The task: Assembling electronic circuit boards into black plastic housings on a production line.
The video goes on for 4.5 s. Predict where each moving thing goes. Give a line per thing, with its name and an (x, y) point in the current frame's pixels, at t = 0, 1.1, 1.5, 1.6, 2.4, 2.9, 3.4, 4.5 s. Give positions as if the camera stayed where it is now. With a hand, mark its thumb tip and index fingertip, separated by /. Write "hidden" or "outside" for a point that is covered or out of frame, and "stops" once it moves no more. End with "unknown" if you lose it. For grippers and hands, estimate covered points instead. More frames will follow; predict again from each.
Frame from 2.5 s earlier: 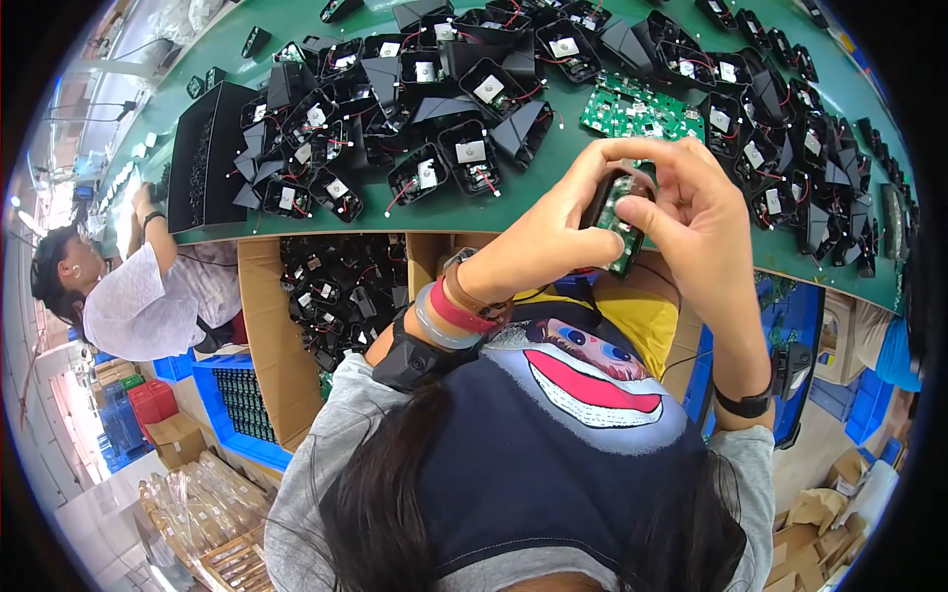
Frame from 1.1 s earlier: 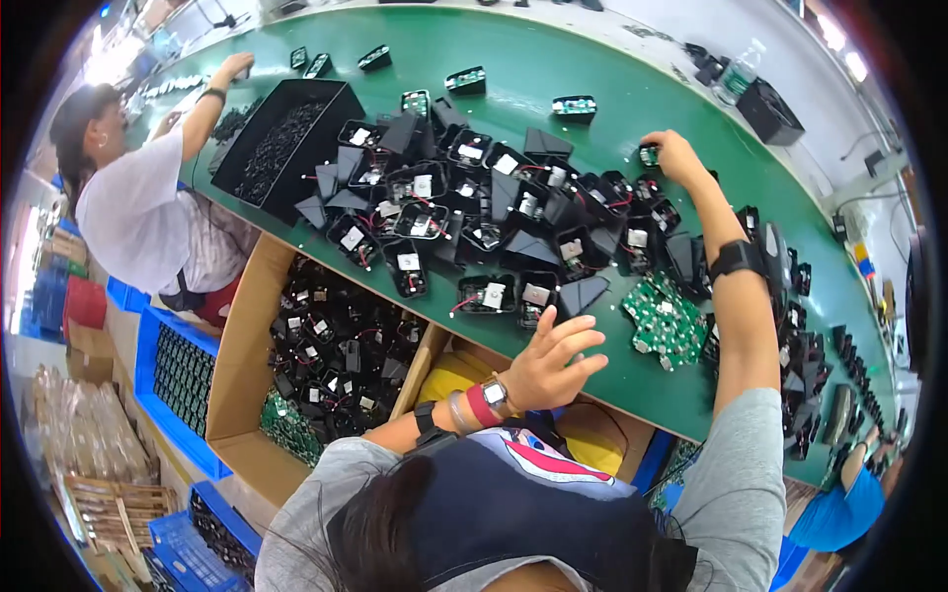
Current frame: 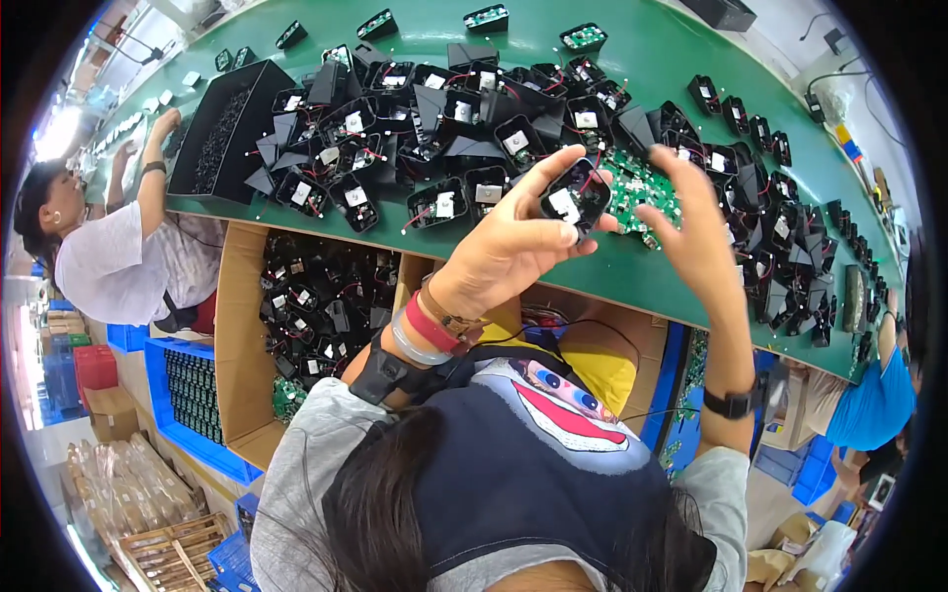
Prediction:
black plastic housing: (575, 197) (574, 220) (583, 231) (584, 234) (589, 241) (596, 240) (596, 239) (598, 230)
green circuit board: hidden (612, 210) (606, 204) (605, 202) (607, 214) (613, 215) (615, 229) (611, 242)
left hand: (574, 216)/(588, 156) (598, 221)/(607, 206) (596, 231)/(606, 195) (596, 232)/(610, 196) (603, 249)/(633, 194) (605, 245)/(630, 182) (610, 259)/(642, 210) (592, 180)/(609, 193)
right hand: (649, 215)/(661, 152) (636, 210)/(638, 198) (611, 235)/(617, 252) (621, 239)/(630, 233) (629, 234)/(634, 228) (629, 238)/(633, 225) (631, 253)/(643, 225) (632, 227)/(632, 214)

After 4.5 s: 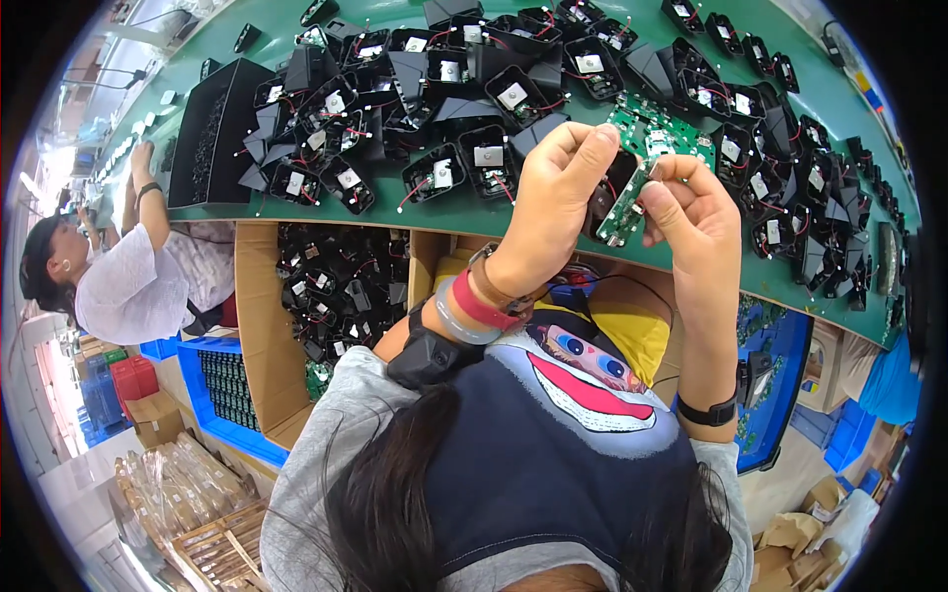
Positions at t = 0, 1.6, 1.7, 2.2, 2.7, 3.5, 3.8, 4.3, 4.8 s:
black plastic housing: (610, 192) (610, 185) (656, 63) outside outside stops
green circuit board: (627, 206) (608, 175) (654, 69) outside outside stops
black plastic housing: (683, 15) (683, 15) (683, 15) outside outside (549, 161) (595, 199) (575, 202) (568, 218)
green circuit board: hidden hidden hidden hidden hidden (685, 160) (705, 187) (719, 204) (652, 180)
left hand: (599, 133)/(622, 145) (601, 195)/(595, 106) (565, 198)/(567, 139) (575, 217)/(591, 211) (569, 229)/(580, 216) (529, 140)/(572, 119) (575, 169)/(590, 129) (601, 168)/(611, 142) (633, 184)/(631, 155)
right hand: (651, 185)/(650, 169) (627, 186)/(632, 146) (675, 90)/(660, 51) outside outside (668, 172)/(680, 137) (707, 189)/(726, 151) (729, 200)/(750, 144) (648, 199)/(657, 145)

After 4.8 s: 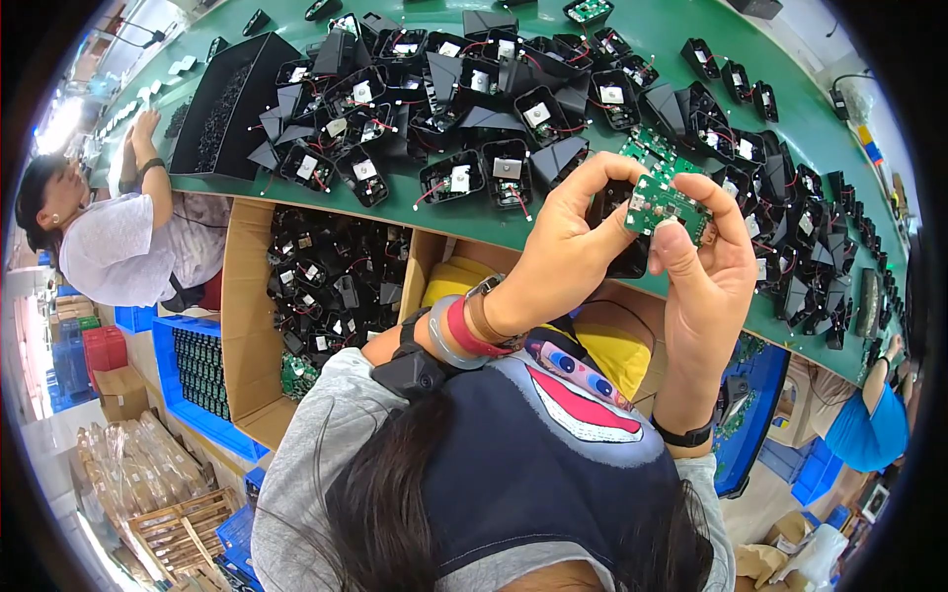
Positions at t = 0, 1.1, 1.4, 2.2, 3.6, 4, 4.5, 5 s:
black plastic housing: (619, 226) (627, 241) (627, 243) (624, 255) (632, 236) (641, 248) (628, 240) (635, 245)
green circuit board: (667, 209) (670, 238) (739, 260) (659, 232) (661, 222) (667, 213) (650, 230) (657, 238)
left hand: (649, 210)/(649, 184) (653, 244)/(663, 225) (655, 241)/(662, 219) (646, 219)/(660, 207) (652, 265)/(668, 183) (639, 259)/(673, 173) (629, 271)/(669, 203) (644, 264)/(675, 207)
right hand: (664, 224)/(675, 178) (695, 225)/(694, 188) (751, 241)/(747, 191) (689, 216)/(684, 177) (675, 245)/(689, 233) (675, 238)/(681, 228) (654, 251)/(670, 232) (675, 233)/(671, 223)

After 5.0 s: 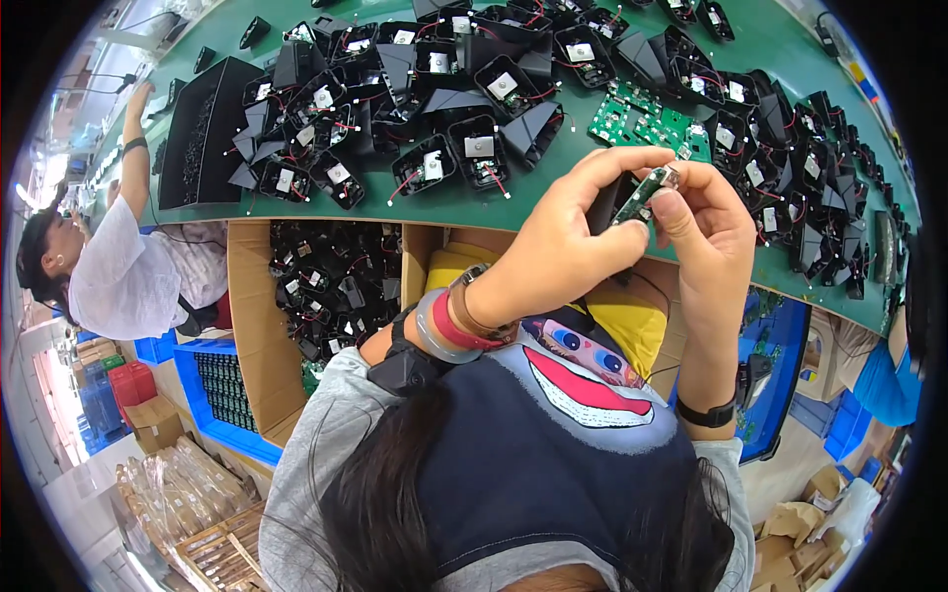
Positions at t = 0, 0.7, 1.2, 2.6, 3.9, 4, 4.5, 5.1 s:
black plastic housing: (616, 210) (612, 214) (603, 209) (614, 187) outside hidden outside outside
green circuit board: (643, 198) (648, 199) (620, 202) (615, 176) outside hidden outside outside
left hand: (632, 229)/(660, 161) (605, 164)/(637, 166) (612, 190)/(630, 148) (601, 185)/(618, 120) (555, 58)/(601, 13) outside outside outside
right hand: (661, 191)/(657, 179) (681, 184)/(669, 174) (625, 184)/(636, 160) (612, 210)/(595, 178) (627, 193)/(632, 144) (632, 199)/(635, 151) (702, 315)/(706, 290) (702, 19)/outside

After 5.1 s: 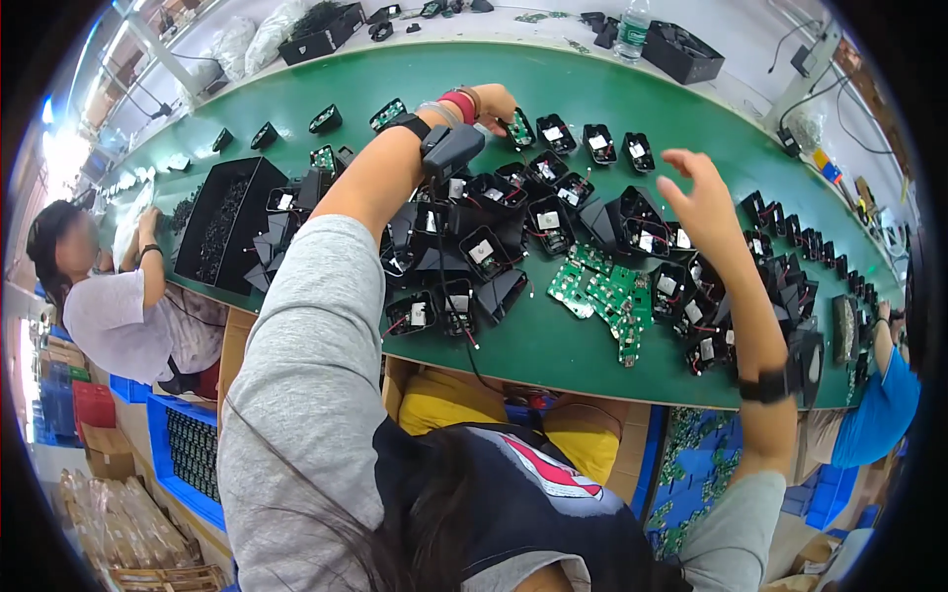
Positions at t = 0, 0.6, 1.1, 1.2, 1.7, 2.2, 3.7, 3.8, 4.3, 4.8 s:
black plastic housing: (598, 144) (598, 144) (611, 151) (615, 154) (663, 182) (572, 321) (565, 342) (566, 341) (570, 327) (566, 334)
black plastic housing: (638, 152) (641, 153) (688, 150) (729, 168) (726, 258) hidden hidden hidden hidden hidden
green circuit board: hidden hidden hidden hidden hidden hidden (664, 348) (647, 337) (608, 334) (604, 307)
left hand: (518, 132)/(524, 127) (539, 110)/(553, 107) (610, 161)/(645, 147) (603, 164)/(631, 157) (631, 185)/(642, 168) (565, 333)/(561, 301) (581, 334)/(600, 320) (594, 333)/(602, 323) (591, 344)/(599, 327) (595, 342)/(602, 299)
right hand: (670, 189)/(676, 164) (633, 175)/(639, 151) (676, 142)/(681, 135) (716, 159)/(721, 152) (709, 269)/(722, 244) (704, 328)/(718, 310) (661, 349)/(681, 320) (661, 346)/(674, 317) (632, 337)/(637, 326) (611, 335)/(616, 343)

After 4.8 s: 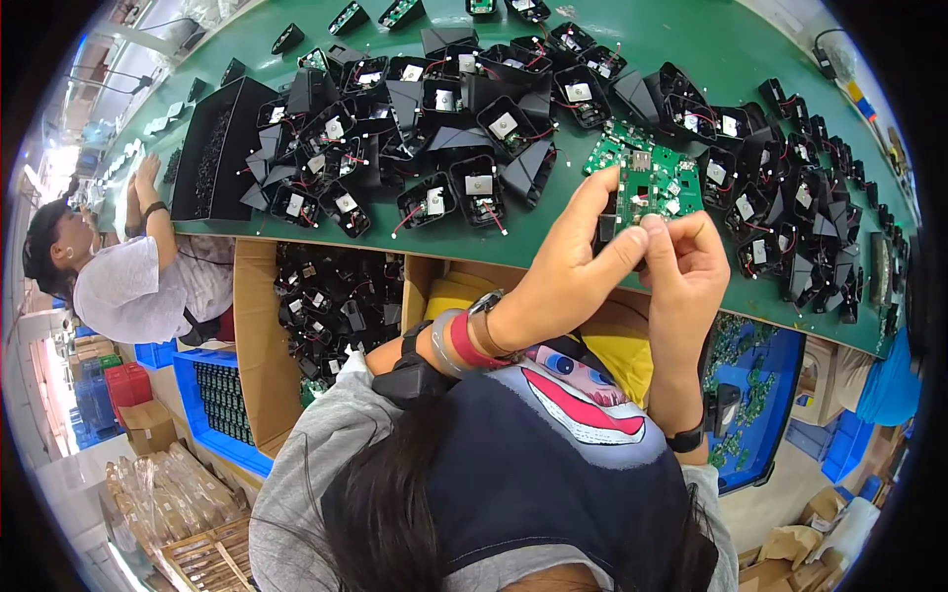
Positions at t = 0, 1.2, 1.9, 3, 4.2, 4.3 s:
black plastic housing: (610, 225) (621, 229) (632, 230) (637, 247) (631, 250) (630, 251)
green circuit board: (641, 189) (661, 215) (664, 228) (654, 244) (643, 249) (643, 250)
left hand: (636, 234)/(637, 179) (642, 254)/(638, 237) (638, 258)/(641, 237) (655, 286)/(657, 199) (641, 266)/(656, 198) (642, 267)/(656, 199)
right hand: (653, 225)/(660, 235) (681, 236)/(686, 229) (681, 237)/(683, 234) (681, 231)/(679, 208) (657, 274)/(664, 250) (656, 275)/(662, 251)

